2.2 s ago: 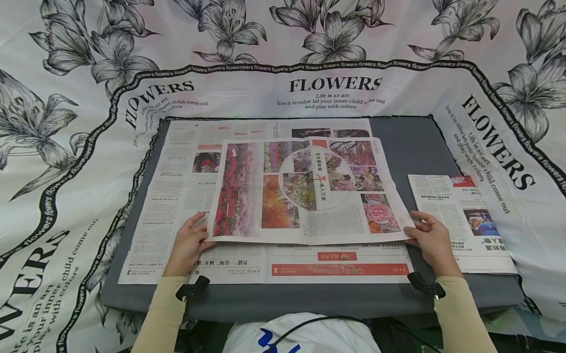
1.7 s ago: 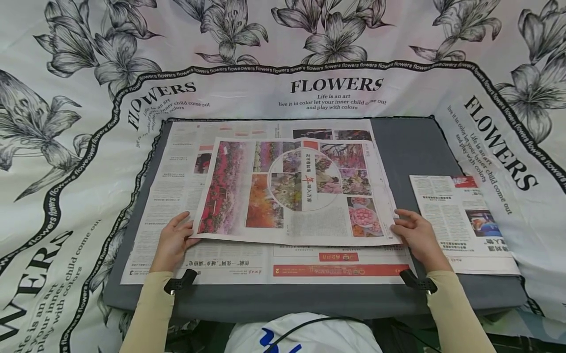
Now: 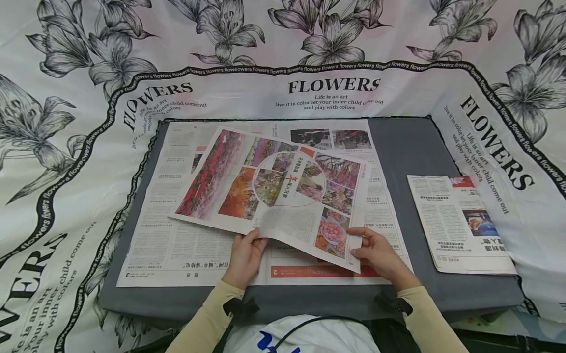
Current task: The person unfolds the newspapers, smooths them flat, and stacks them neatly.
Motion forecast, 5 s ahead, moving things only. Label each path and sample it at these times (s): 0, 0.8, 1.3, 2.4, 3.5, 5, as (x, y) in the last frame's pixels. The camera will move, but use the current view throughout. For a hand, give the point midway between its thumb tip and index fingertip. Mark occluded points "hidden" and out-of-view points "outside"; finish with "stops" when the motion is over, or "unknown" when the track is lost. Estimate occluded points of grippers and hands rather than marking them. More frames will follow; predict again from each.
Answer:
newspaper with colorful flower photos: (278, 192) (279, 198) (272, 196) (275, 202) (300, 192) (295, 195)
left hand: (259, 225) (244, 225) (223, 209) (229, 212) (234, 197) (237, 211)
right hand: (351, 238) (381, 200) (377, 196) (334, 174) (364, 192) (360, 194)

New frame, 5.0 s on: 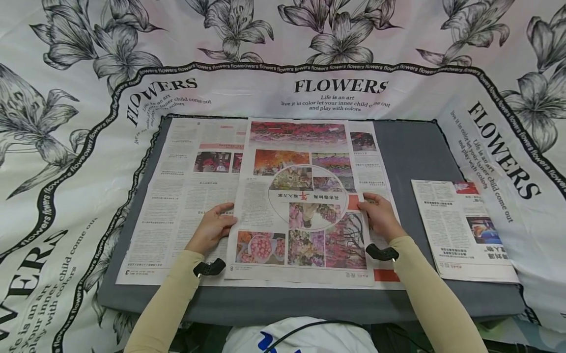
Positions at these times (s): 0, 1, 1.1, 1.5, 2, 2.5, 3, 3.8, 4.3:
left hand: (240, 210) (239, 206) (240, 204) (266, 190) (366, 217) (376, 219) (375, 224) (366, 219) (362, 214)
right hand: (364, 197) (364, 198) (365, 200) (370, 208) stops

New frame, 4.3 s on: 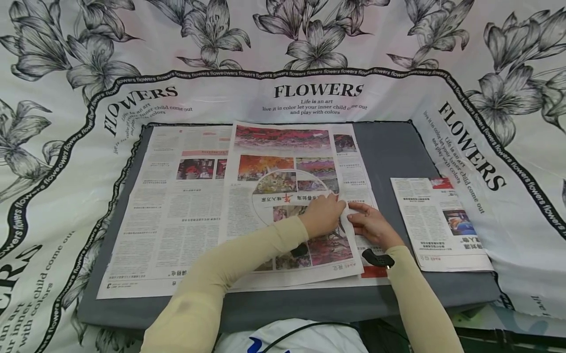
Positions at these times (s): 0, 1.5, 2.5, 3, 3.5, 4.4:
newspaper with colorful flower photos: (286, 199) (283, 192) (242, 195) (246, 196) (261, 200) (262, 201)
left hand: (343, 213) (326, 190) (205, 139) (136, 161) (142, 205) (137, 228)
right hand: (351, 210) (351, 209) (356, 208) (381, 203) (399, 204) (398, 208)

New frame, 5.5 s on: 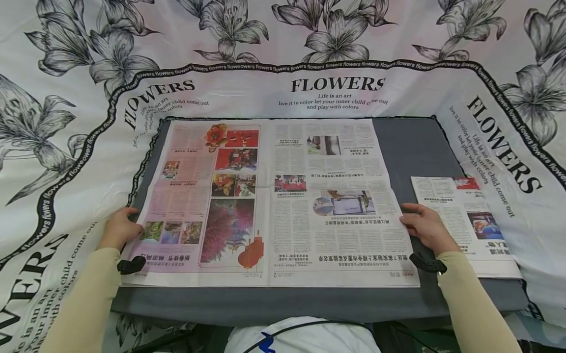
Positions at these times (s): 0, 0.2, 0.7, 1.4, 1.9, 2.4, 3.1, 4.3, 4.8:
left hand: (143, 220) (143, 220) (143, 222) (141, 222) (142, 222) (144, 217) (256, 185) (237, 188) (222, 190)
right hand: (404, 209) (404, 210) (404, 211) (406, 211) (406, 211) (409, 207) (323, 181) (318, 189) (347, 188)

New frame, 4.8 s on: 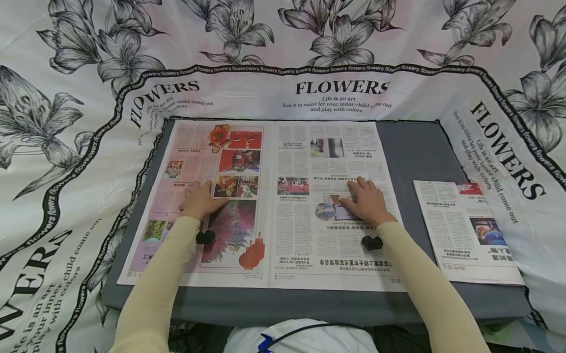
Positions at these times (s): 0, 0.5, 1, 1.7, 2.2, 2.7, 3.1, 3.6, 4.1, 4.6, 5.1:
folded newspaper with blue photo: (465, 230) (465, 230) (465, 230) (465, 230) (465, 230) (465, 230) (464, 229) (464, 228) (450, 222) (450, 195) (451, 142)
left hand: (225, 190) (203, 187) (188, 189) stops
right hand: (349, 190) (365, 191) (375, 191) (375, 191) (376, 192) (430, 199) (502, 232) (505, 241) (479, 230) (481, 194) (485, 155)

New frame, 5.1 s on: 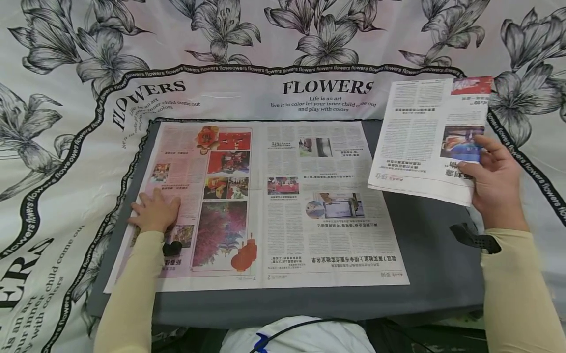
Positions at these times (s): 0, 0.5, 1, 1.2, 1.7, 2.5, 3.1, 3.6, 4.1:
folded newspaper with blue photo: (432, 139) (323, 161) (281, 189) (279, 192) stops
right hand: (463, 151) (355, 164) (305, 186) (304, 191) (303, 197) (331, 196) (348, 193) (279, 218) (252, 231)

